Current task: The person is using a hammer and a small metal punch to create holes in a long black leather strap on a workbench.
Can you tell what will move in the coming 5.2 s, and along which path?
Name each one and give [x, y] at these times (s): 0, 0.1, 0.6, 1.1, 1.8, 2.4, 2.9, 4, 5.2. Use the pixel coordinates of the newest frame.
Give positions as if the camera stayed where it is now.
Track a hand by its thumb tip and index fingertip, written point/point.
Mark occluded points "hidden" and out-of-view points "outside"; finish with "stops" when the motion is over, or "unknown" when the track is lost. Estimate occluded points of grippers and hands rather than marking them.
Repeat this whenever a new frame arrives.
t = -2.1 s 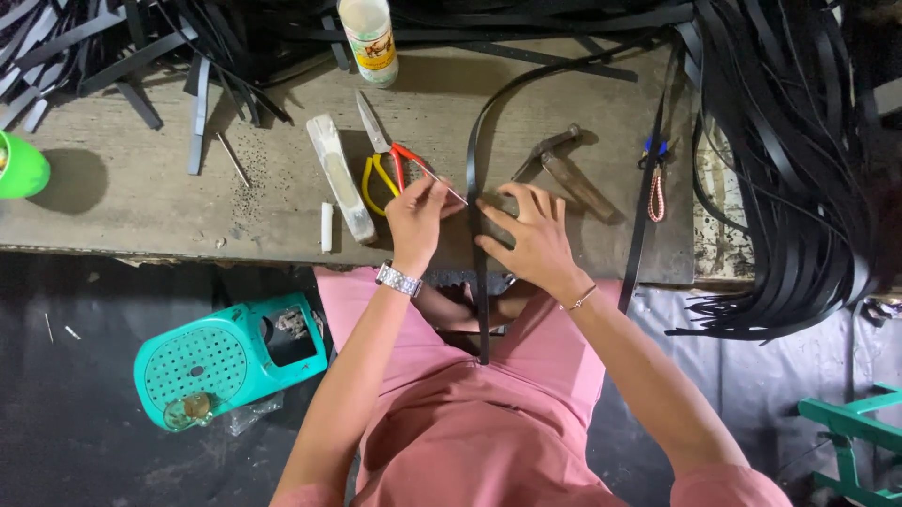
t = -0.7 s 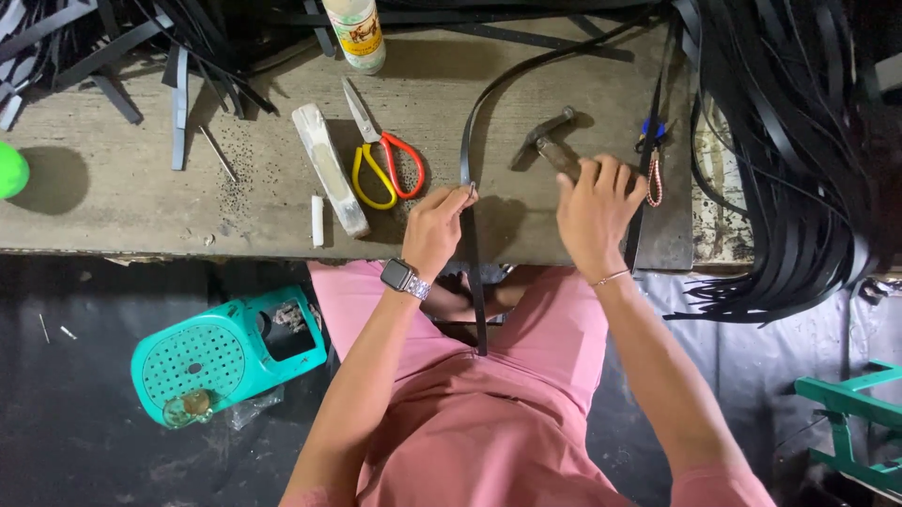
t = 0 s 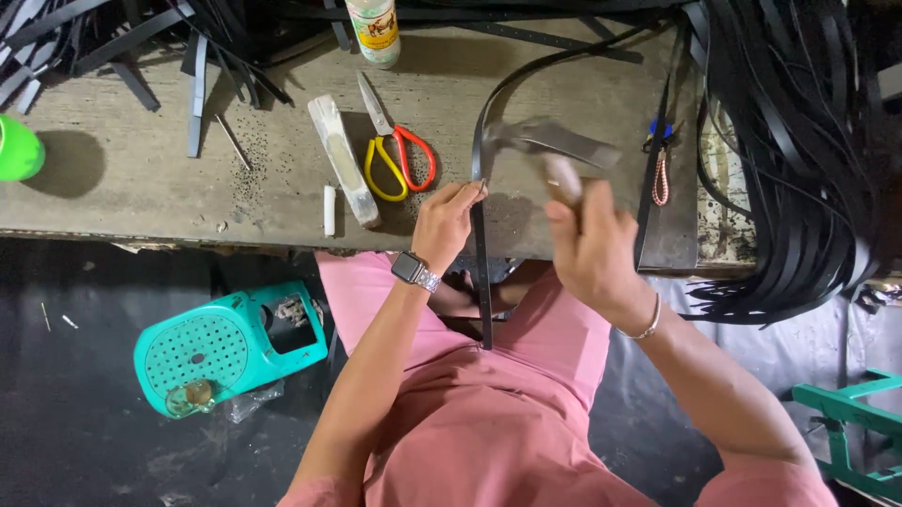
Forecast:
wooden-handled hammer: [560, 166] [525, 172] [571, 147] [571, 147] [571, 147] [573, 145] [568, 159] [580, 157] [580, 157]
thin metal punch: [482, 186] [482, 189] [482, 180] [449, 165] [466, 170] [477, 184] [479, 184] [445, 163] [478, 179]
long black leather strap: [483, 113] [487, 112] [486, 108] [482, 115] [487, 120] [493, 115] [493, 120] [502, 113] [509, 122]
left hand: [472, 195]/[485, 195] [471, 195]/[484, 196] [475, 189]/[484, 194] [450, 167]/[462, 173] [469, 177]/[475, 179] [470, 188]/[480, 189] [470, 190]/[480, 194] [445, 165]/[452, 167] [466, 186]/[479, 189]
right hand: [549, 212]/[568, 212] [528, 208]/[551, 199] [535, 184]/[542, 164] [472, 219]/[482, 188] [473, 224]/[485, 192] [567, 166]/[585, 163] [554, 193]/[567, 195] [477, 217]/[483, 191] [518, 196]/[531, 174]

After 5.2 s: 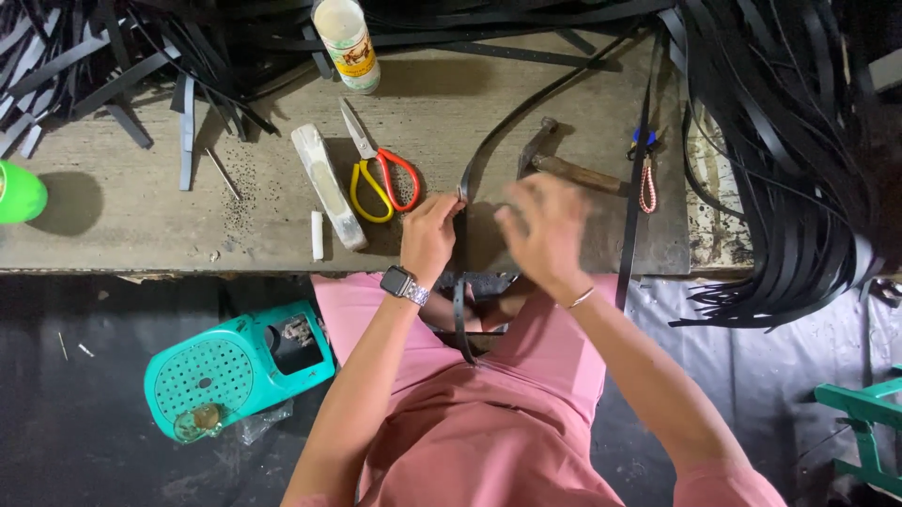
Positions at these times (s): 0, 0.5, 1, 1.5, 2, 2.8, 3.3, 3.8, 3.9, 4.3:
wooden-handled hammer: [560, 166] [520, 175] [493, 191] [553, 169] stops
thin metal punch: [461, 196] [463, 195] [464, 201] [460, 190] [426, 175] [394, 246] [417, 278] [376, 258] stops
long black leather strap: [488, 138] [491, 136] [489, 137] [489, 136] [489, 136] [471, 142] [463, 147] [454, 149] stops
left hand: [450, 203]/[463, 206] [454, 204]/[465, 207] [458, 204]/[466, 207] [459, 200]/[463, 205] [427, 179]/[434, 175] [388, 265]/[408, 272] [414, 294]/[425, 312] [373, 276]/[388, 293] stops
right hand: [501, 210]/[513, 188] [518, 209]/[542, 204] [494, 219]/[524, 220] [520, 199]/[525, 171] [456, 236]/[469, 201] [444, 240]/[451, 201] [436, 246]/[439, 195] [426, 313]/[414, 251] [430, 296]/[427, 238] [414, 265]/[418, 207]

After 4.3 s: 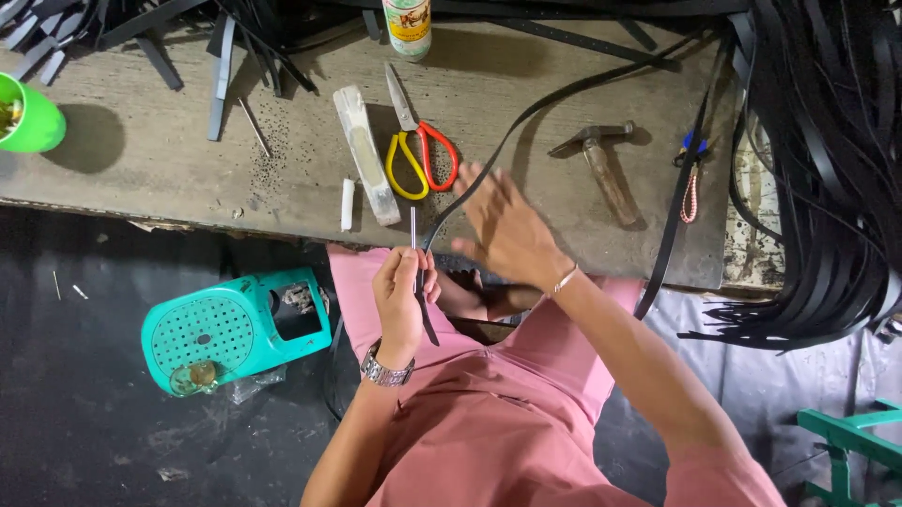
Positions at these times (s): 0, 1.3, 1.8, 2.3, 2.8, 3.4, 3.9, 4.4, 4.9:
thin metal punch: [413, 232] [502, 251] [548, 210] [549, 225] stops
long black leather strap: [507, 135] [502, 133] [504, 133] [533, 137] [623, 197] [504, 260] [453, 226] outside hidden
left hand: [413, 251]/[422, 270] [496, 265]/[497, 269] [481, 275]/[496, 268] [509, 316]/[520, 316] [616, 307]/[600, 305] [484, 244]/[463, 256] [356, 223]/[317, 216] outside [558, 64]/[563, 68]
right hand: [450, 249]/[459, 189] [508, 264]/[505, 255] [540, 216]/[558, 213] [529, 262]/[516, 254] [599, 334]/[611, 355] [774, 338]/[763, 339] [757, 253]/[747, 264] outside [739, 98]/[742, 92]

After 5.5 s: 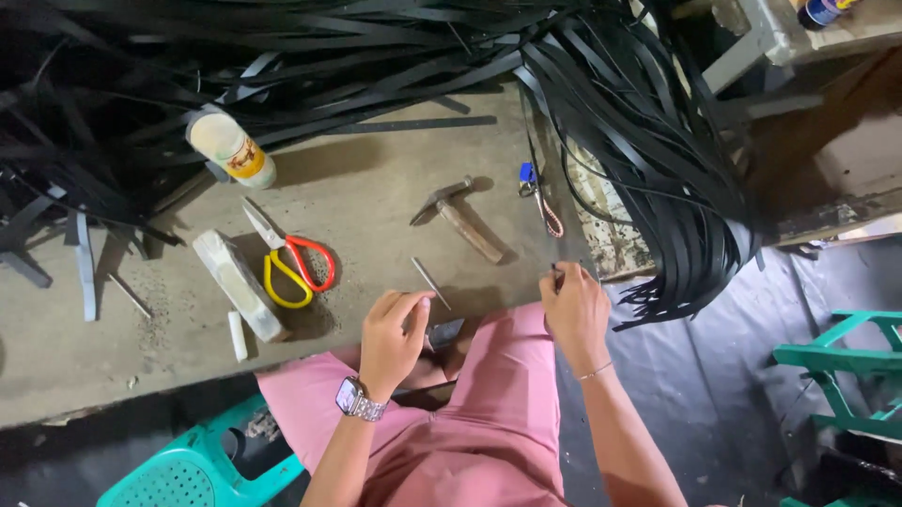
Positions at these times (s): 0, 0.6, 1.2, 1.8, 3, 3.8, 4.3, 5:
thin metal punch: [430, 283] [430, 283] [430, 283] [430, 283] [430, 283] [412, 295] [405, 288] [395, 286]
long black leather strap: [540, 204] [508, 210] [422, 217] [344, 196] [353, 208] [356, 202] [357, 204] [365, 203]
left hand: [425, 300]/[434, 297] [471, 338]/[483, 324] [432, 360]/[437, 352] [398, 317]/[390, 307] [464, 336]/[470, 327] [416, 304]/[415, 304] [424, 302]/[397, 294] [405, 302]/[388, 307]
right hand: [550, 276]/[557, 274] [505, 285]/[493, 284] [431, 148]/[419, 140] [388, 275]/[373, 255] [411, 266]/[381, 260] [411, 271]/[382, 262] [402, 274]/[384, 263] [396, 284]/[383, 262]

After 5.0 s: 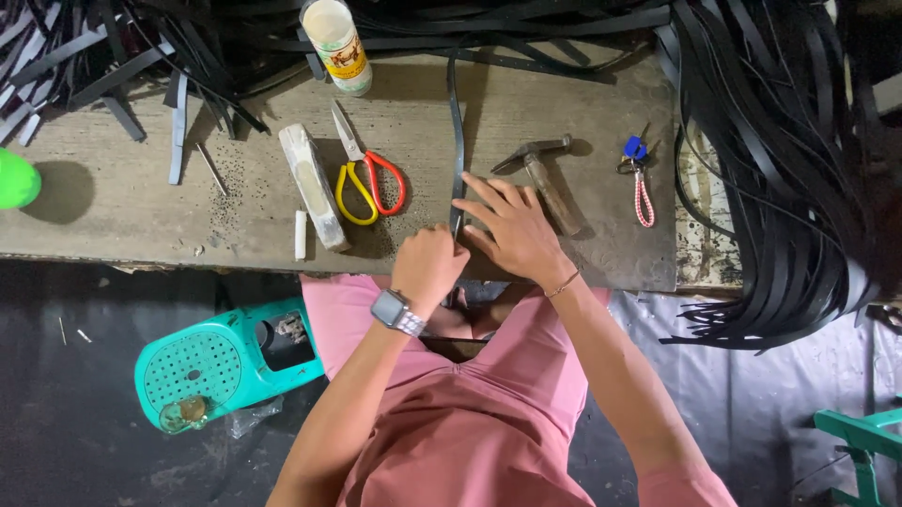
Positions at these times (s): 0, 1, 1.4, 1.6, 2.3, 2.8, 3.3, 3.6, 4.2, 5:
wooden-handled hammer: [543, 177] [543, 177] [543, 177] [543, 177] [543, 177] [543, 177] [543, 177] [541, 171] [534, 216] [556, 179]
thin metal punch: [457, 234] [419, 204] [425, 199] [429, 199] [438, 200] [444, 204] [456, 211] stops
left hand: [463, 252]/[445, 252] [427, 209]/[431, 202] [429, 201]/[435, 195] [431, 200]/[438, 199] [445, 204]/[453, 208] [450, 210]/[458, 215] [454, 216]/[463, 224] stops
right hand: [464, 231]/[456, 206] [447, 253]/[455, 200] [446, 253]/[456, 199] [445, 251]/[456, 197] [446, 252]/[457, 198] [445, 255]/[454, 196] [469, 234]/[484, 187] [547, 193]/[567, 182] [526, 254]/[549, 255] [458, 246]/[461, 204]

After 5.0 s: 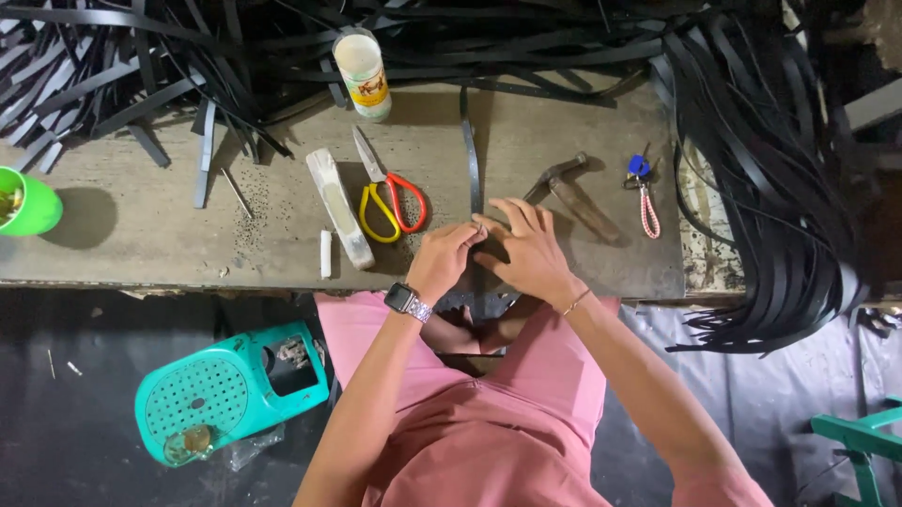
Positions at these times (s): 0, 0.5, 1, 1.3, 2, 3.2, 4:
wooden-handled hammer: [571, 194] [571, 194] [571, 194] [571, 194] [552, 205] [553, 195] [553, 195]
thin metal punch: [479, 230] [462, 219] [464, 218] [464, 218] [479, 227] [476, 224] [461, 218]
left hand: [476, 233]/[483, 238] [461, 218]/[469, 226] [466, 218]/[473, 227] [468, 221]/[474, 230] [469, 232]/[480, 235] [468, 231]/[478, 237] [460, 219]/[469, 227]
right hand: [477, 260]/[478, 219] [472, 270]/[477, 221] [472, 270]/[477, 221] [472, 268]/[479, 222] [543, 227]/[565, 219] [496, 240]/[499, 212] [472, 267]/[475, 224]

